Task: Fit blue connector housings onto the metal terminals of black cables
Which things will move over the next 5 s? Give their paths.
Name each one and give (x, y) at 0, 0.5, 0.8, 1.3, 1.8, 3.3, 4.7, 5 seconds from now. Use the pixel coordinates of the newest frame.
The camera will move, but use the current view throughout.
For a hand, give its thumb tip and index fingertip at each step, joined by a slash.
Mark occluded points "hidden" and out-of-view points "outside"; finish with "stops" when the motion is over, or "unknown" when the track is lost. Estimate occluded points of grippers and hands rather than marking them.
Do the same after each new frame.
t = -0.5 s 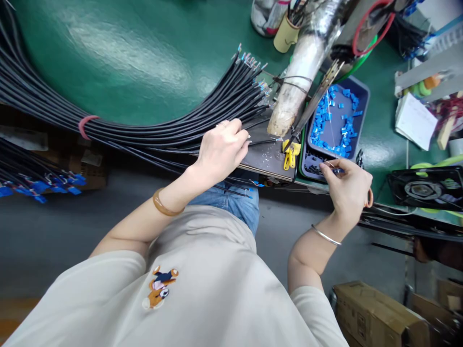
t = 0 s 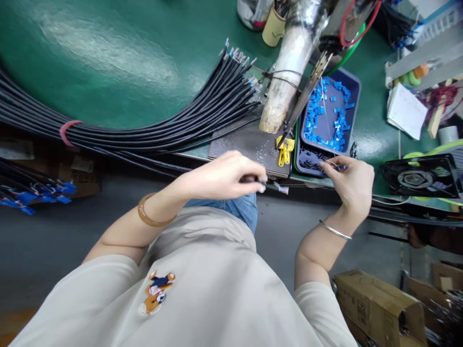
black cable with metal terminals: (152, 163) (158, 164) (169, 163) (171, 165) (165, 164) (162, 166) (168, 172) (164, 168)
thin silver wire: (326, 130) (319, 126) (294, 142) (292, 146) (304, 166) (285, 154) (286, 177) (282, 170)
left hand: (260, 184)/(258, 186) (272, 171)/(269, 172) (273, 168)/(270, 170) (271, 169)/(267, 172) (262, 210)/(257, 212) (274, 165)/(267, 171) (277, 172)/(272, 171) (272, 168)/(272, 166)
right hand: (322, 164)/(324, 166) (331, 157)/(329, 157) (293, 167)/(292, 165) (277, 165)/(276, 170) (318, 169)/(318, 166) (286, 164)/(284, 163) (299, 172)/(295, 172) (289, 167)/(284, 167)

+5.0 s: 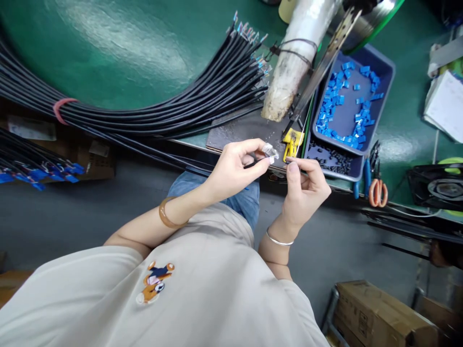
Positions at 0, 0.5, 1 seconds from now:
left hand: (272, 162)/(273, 160) (271, 164)/(270, 165) (267, 170)/(269, 154)
right hand: (292, 162)/(286, 162) (281, 158)/(278, 159) (274, 161)/(276, 164)

